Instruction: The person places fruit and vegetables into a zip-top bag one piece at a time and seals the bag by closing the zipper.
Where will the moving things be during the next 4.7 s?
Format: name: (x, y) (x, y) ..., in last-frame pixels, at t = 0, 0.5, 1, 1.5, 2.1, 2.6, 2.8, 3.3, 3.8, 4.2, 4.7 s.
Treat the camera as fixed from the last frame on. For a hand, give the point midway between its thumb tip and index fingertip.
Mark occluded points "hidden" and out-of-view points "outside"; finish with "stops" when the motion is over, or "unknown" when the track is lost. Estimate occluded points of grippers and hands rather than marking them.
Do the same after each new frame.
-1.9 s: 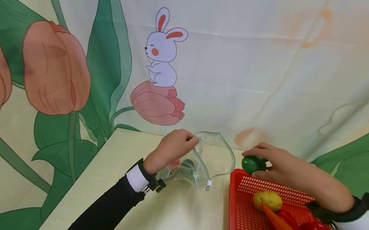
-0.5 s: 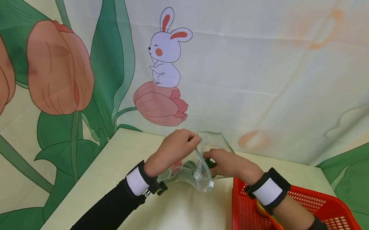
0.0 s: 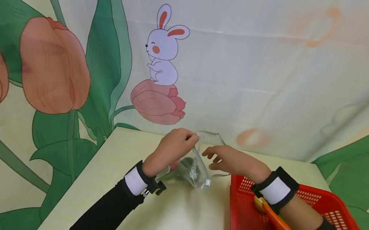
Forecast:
orange carrot: (278, 222) (278, 222) (278, 222) (281, 229) (279, 223) (283, 210) (278, 200) (254, 176) (222, 167) (212, 162) (207, 163)
right hand: (205, 161) (239, 162) (270, 201) (274, 224) (270, 218) (264, 196) (259, 185) (240, 170) (217, 164) (206, 164) (204, 162)

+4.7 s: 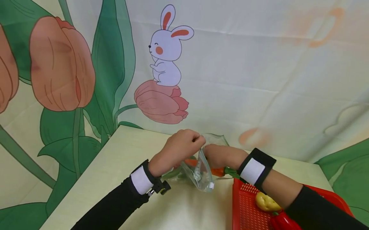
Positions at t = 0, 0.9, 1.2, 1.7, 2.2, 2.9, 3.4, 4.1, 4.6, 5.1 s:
clear zip-top bag: (195, 167) (196, 167) (195, 163) (185, 146) (180, 146) (191, 161) (196, 164) (195, 167) stops
green lime: (189, 164) (189, 164) (189, 164) (192, 161) (172, 156) (176, 165) (178, 169) stops
orange carrot: (208, 168) (182, 177) (182, 177) (175, 178) (159, 180) (170, 185) (172, 189) stops
yellow potato: (268, 202) (268, 202) (268, 202) (268, 202) (268, 202) (268, 202) (268, 202) (265, 210) (263, 211) (259, 211)
left hand: (195, 143) (190, 144) (188, 139) (175, 111) (169, 113) (185, 133) (191, 137) (191, 140) stops
right hand: (205, 164) (227, 161) (227, 169) (210, 135) (216, 143) (231, 167) (238, 173) (254, 202) (254, 208) (249, 207)

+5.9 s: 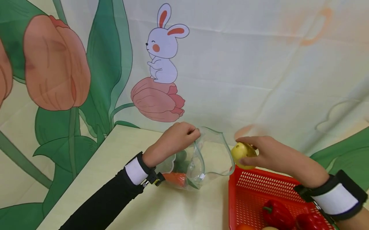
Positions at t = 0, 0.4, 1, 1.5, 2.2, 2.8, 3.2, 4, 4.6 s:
clear zip-top bag: (196, 160) (194, 161) (190, 164) (192, 165) (197, 164) (198, 164) (197, 164) (196, 165) (193, 165)
yellow potato: (244, 155) (221, 155) (206, 164) (199, 166) stops
pale yellow-pink peach: (270, 229) (270, 229) (270, 229) (270, 229) (270, 229) outside (266, 229) (267, 218) (248, 170)
right hand: (234, 153) (213, 152) (202, 165) (206, 159) (272, 176) outside outside (257, 219) (236, 166)

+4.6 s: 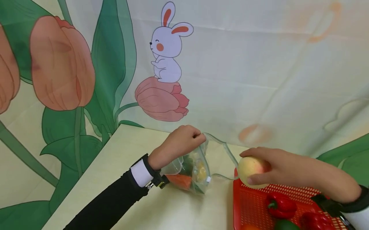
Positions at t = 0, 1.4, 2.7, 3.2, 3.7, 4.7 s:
pale yellow-pink peach: (254, 171) (208, 166) stops
round orange fruit: (250, 228) (250, 228) (248, 225) (250, 226) (249, 227) (241, 169)
right hand: (242, 167) (206, 153) (245, 216) (242, 227) (242, 229) (235, 167)

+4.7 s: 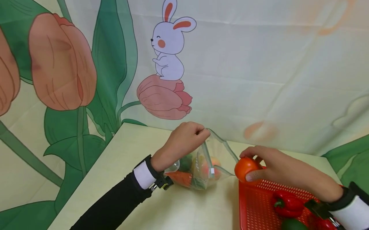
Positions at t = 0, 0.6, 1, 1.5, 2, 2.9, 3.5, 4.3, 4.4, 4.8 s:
clear zip-top bag: (199, 163) (195, 165) (190, 165) (189, 165) (193, 162) (198, 161) (198, 162) (195, 162) (195, 162) (191, 163)
round orange fruit: (247, 170) (218, 158) (203, 153) (190, 153) (190, 153) (190, 153) hidden hidden hidden hidden
green lime: (293, 226) (293, 226) (293, 226) (293, 226) (293, 226) (293, 226) (292, 228) (271, 181) (261, 174) (223, 162)
right hand: (240, 167) (212, 153) (202, 148) (201, 148) (218, 153) (290, 198) (276, 226) (258, 179) (249, 173) (215, 163)

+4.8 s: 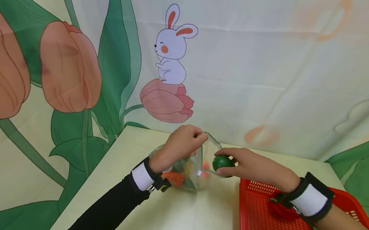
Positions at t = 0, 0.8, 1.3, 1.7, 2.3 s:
clear zip-top bag: (191, 165) (194, 164) (193, 167) (185, 154) (197, 152)
orange carrot: (174, 179) (174, 179) (174, 179) (170, 177) (196, 183)
yellow potato: (189, 168) hidden hidden hidden (206, 150)
pale yellow-pink peach: (204, 170) (204, 170) (204, 170) (191, 158) (186, 155)
green lime: (223, 164) (180, 165) (180, 165) (171, 159) (190, 168)
left hand: (195, 139) (194, 139) (191, 142) (182, 127) (172, 111)
right hand: (215, 165) (219, 158) (221, 171) (216, 155) (220, 132)

